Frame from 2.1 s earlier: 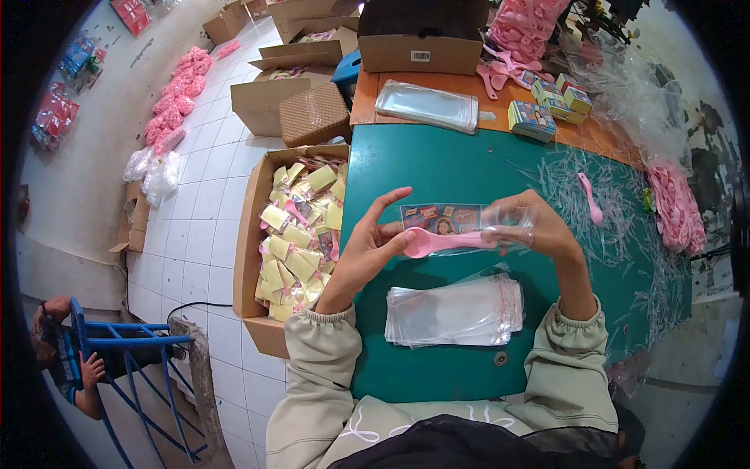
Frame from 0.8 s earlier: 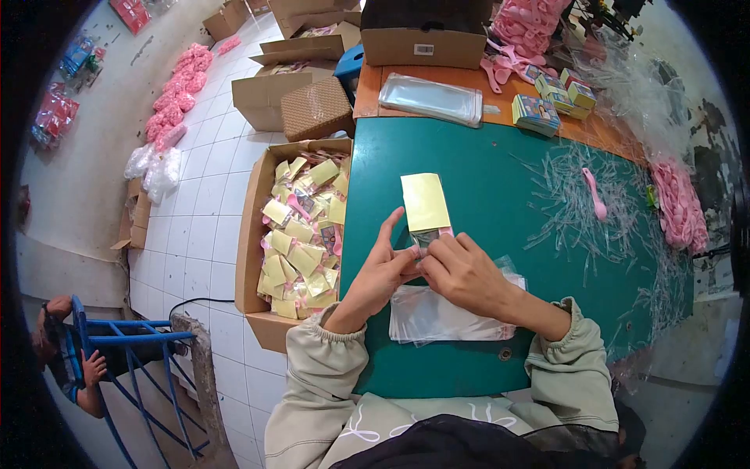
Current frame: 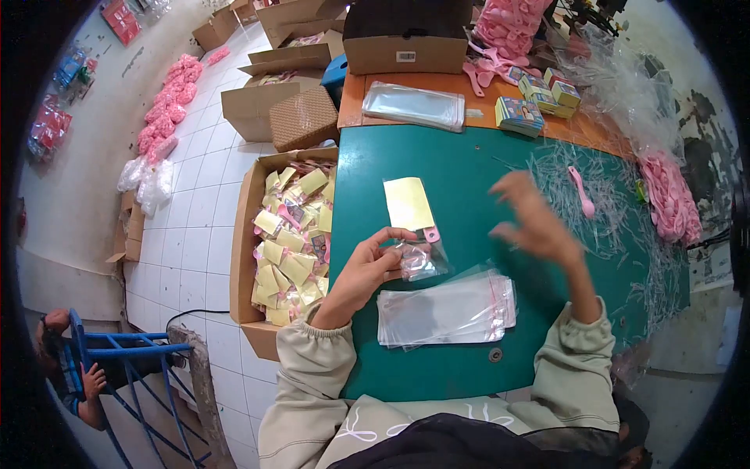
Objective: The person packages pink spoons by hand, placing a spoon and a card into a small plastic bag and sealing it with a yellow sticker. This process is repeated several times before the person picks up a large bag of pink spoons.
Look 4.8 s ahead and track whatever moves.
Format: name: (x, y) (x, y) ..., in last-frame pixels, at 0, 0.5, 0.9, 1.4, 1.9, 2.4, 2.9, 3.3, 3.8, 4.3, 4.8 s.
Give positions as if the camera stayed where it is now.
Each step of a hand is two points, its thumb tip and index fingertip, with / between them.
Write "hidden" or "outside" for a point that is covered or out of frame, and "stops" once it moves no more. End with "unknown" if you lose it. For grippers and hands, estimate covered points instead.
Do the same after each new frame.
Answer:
pink plastic spoon: (582, 193) (582, 193) (582, 193) (582, 193) (582, 193) (587, 192) (617, 168) (595, 159) (547, 189) (538, 199) (512, 228)
small clear plastic bag: hidden hidden hidden hidden hidden (453, 293) (453, 293) (453, 293) (461, 287) (463, 261) (446, 259)
left hand: (400, 252)/(412, 236) (403, 263)/(400, 254) (405, 263)/(397, 258) (401, 252)/(388, 245) (391, 259)/(386, 233) (252, 263)/(240, 248) (266, 256)/(259, 238) (369, 249)/(371, 235) (465, 281)/(462, 256) (457, 270)/(456, 254) (453, 268)/(452, 252)
right hand: (510, 226)/(508, 192) (441, 259)/(444, 248) (435, 246)/(437, 244) (433, 239)/(441, 237) (451, 229)/(444, 215) (578, 171)/(584, 170) (623, 148)/(626, 153) (616, 149)/(617, 153) (573, 172)/(575, 177) (567, 184)/(569, 186) (531, 209)/(547, 200)

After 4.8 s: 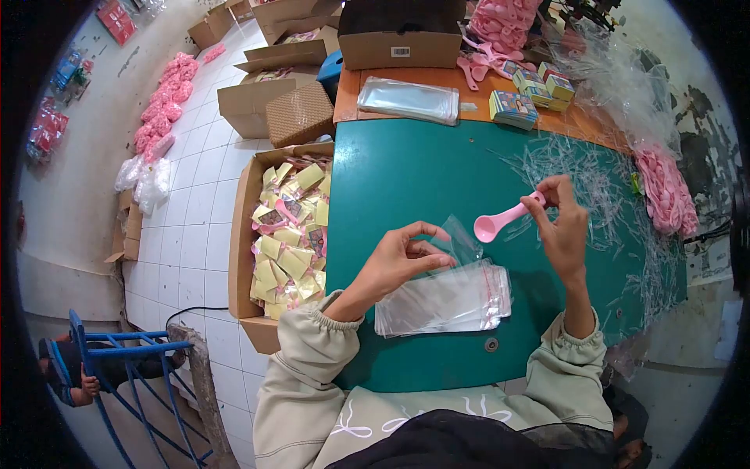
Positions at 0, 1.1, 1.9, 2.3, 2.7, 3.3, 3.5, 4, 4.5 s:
pink plastic spoon: (505, 218) (465, 246) (398, 239) (408, 245) (405, 252) (412, 254) (415, 255) (435, 269) (431, 269)
small clear plastic bag: (441, 250) (460, 239) (412, 207) (415, 225) (426, 224) (430, 229) (429, 231) (450, 254) (451, 251)
picture card with yellow back: hidden hidden hidden (464, 196) (474, 193) (478, 211) (483, 214) (467, 248) (457, 246)
left hand: (447, 257)/(446, 242) (442, 238)/(452, 252) (391, 196)/(413, 202) (409, 205)/(424, 210) (412, 211)/(426, 220) (420, 215)/(433, 222) (425, 220)/(436, 225) (453, 243)/(456, 238) (448, 237)/(440, 240)
right hand: (524, 200)/(539, 191) (497, 224)/(492, 214) (537, 98)/(542, 98) (496, 182)/(494, 175) (508, 192)/(508, 186) (514, 206)/(514, 198) (516, 209)/(515, 202) (483, 255)/(485, 235) (490, 243)/(488, 239)

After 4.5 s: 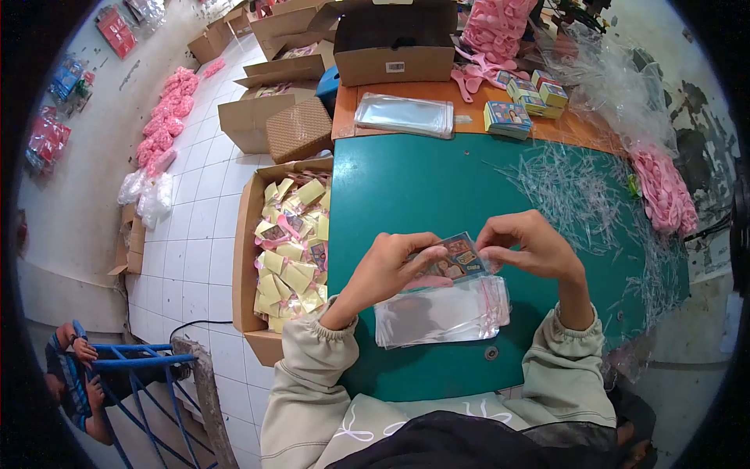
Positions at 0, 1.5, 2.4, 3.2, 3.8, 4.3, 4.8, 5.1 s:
pink plastic spoon: (427, 281) (447, 259) (435, 238) (432, 244) (430, 249) (439, 240) (439, 248) (439, 248)
small clear plastic bag: (448, 263) (450, 252) (426, 226) stops
picture card with yellow back: (452, 258) (442, 246) (421, 210) (423, 214) stops
left hand: (443, 250)/(437, 253) (415, 267)/(420, 241) (412, 269)/(402, 234) (415, 258)/(412, 232) (414, 256)/(416, 234) (414, 259)/(423, 252) (418, 262)/(413, 258) (420, 256)/(406, 244)
right hand: (484, 254)/(482, 251) (473, 240)/(475, 238) (451, 232)/(452, 209) (432, 284)/(435, 273) (548, 228)/(545, 222) (451, 256)/(453, 239) (450, 247)/(451, 246) (451, 239)/(454, 239)

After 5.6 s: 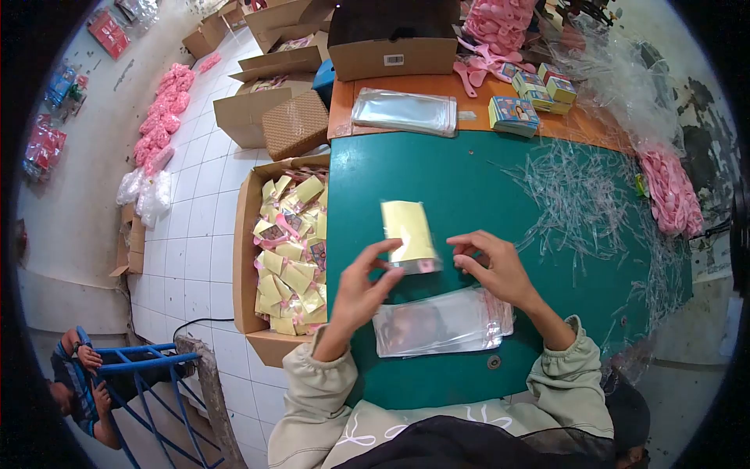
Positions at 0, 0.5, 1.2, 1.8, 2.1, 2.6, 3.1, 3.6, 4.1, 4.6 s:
small clear plastic bag: (410, 237) (273, 268) hidden hidden hidden hidden hidden hidden hidden hidden
picture card with yellow back: (408, 231) (269, 265) hidden hidden hidden hidden hidden hidden hidden hidden
large bag of pink spoons: (671, 191) (671, 191) (671, 191) (671, 191) (671, 191) (671, 191) (669, 188) (672, 186) (697, 190) (684, 140)
pile of clear plastic strips: (581, 199) (608, 202) (635, 228) (652, 228) stops
left hand: (398, 271)/(394, 243) (272, 282)/(266, 271) (280, 293)/(277, 288) (285, 326)/(286, 323) (289, 328)/(289, 325) (287, 342)/(288, 338) (270, 377)/(270, 374) (260, 380)/(260, 376) (237, 349)/(237, 346) (237, 234)/(240, 220)
right hand: (458, 262)/(451, 238) (547, 178)/(538, 158) (662, 192)/(669, 179) (666, 169)/(669, 157) (664, 171)/(665, 158) (665, 164)/(664, 154) (684, 199)/(686, 198) (694, 193)/(695, 194) (728, 198)/(727, 195) (728, 184)/(729, 187)

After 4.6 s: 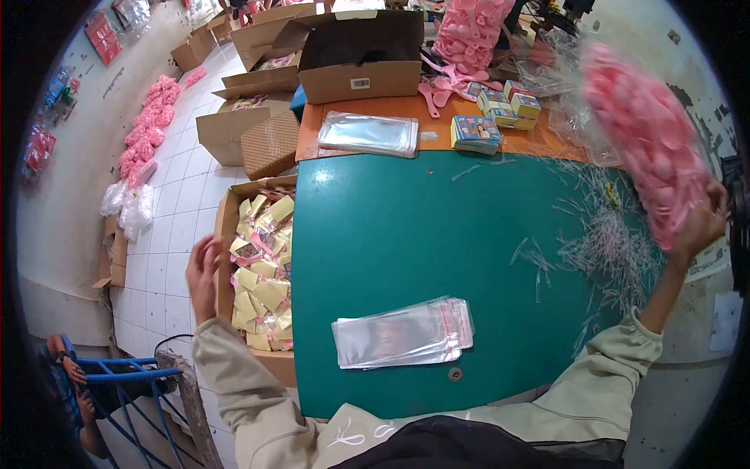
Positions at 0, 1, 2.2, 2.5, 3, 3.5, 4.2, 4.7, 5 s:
large bag of pink spoons: (648, 143) (382, 217) (359, 215) (353, 220) (347, 216) (345, 215) (342, 216) stops
left hand: (210, 250)/(213, 237) (286, 240)/(265, 191) (432, 258)/(443, 231) (414, 272)/(420, 247) (393, 266)/(402, 253) (401, 265)/(412, 246) (388, 273)/(395, 261) (395, 267)/(399, 254) (393, 269)/(392, 254)
right hand: (700, 182)/(702, 185) (554, 201)/(552, 182) (446, 250)/(447, 243) (437, 264)/(431, 252) (422, 261)/(416, 246) (422, 264)/(423, 242) (426, 253)/(430, 241) (415, 260)/(414, 245) (425, 245)/(425, 232)

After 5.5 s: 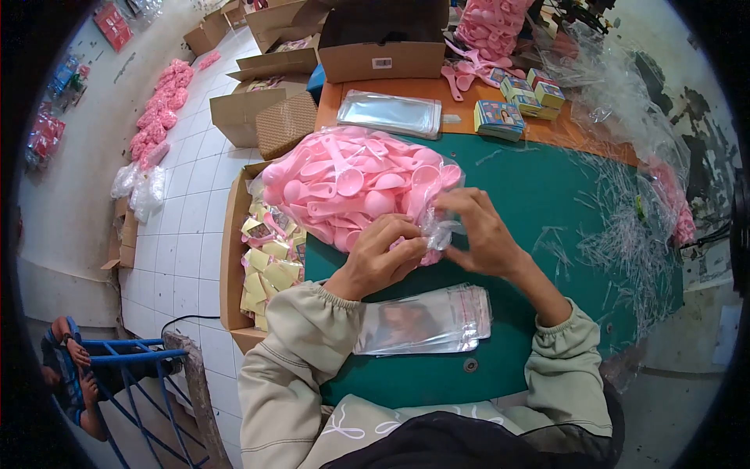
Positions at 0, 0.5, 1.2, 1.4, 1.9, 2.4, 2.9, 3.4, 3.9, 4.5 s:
left hand: (421, 251)/(420, 245) (404, 278)/(404, 270) (504, 222)/(506, 201) (503, 231)/(509, 222) (498, 245)/(494, 230) (508, 250)/(502, 214) (497, 250)/(483, 197) (469, 247)/(446, 153) (467, 239)/(453, 221) (449, 205)/(442, 201)
right hand: (451, 224)/(449, 205) (543, 154)/(541, 158) (522, 166)/(519, 163) (530, 155)/(526, 150) (534, 143)/(527, 127) (546, 135)/(543, 111) (533, 132)/(533, 107) (554, 229)/(551, 221) (497, 250)/(480, 242) (491, 245)/(475, 230)

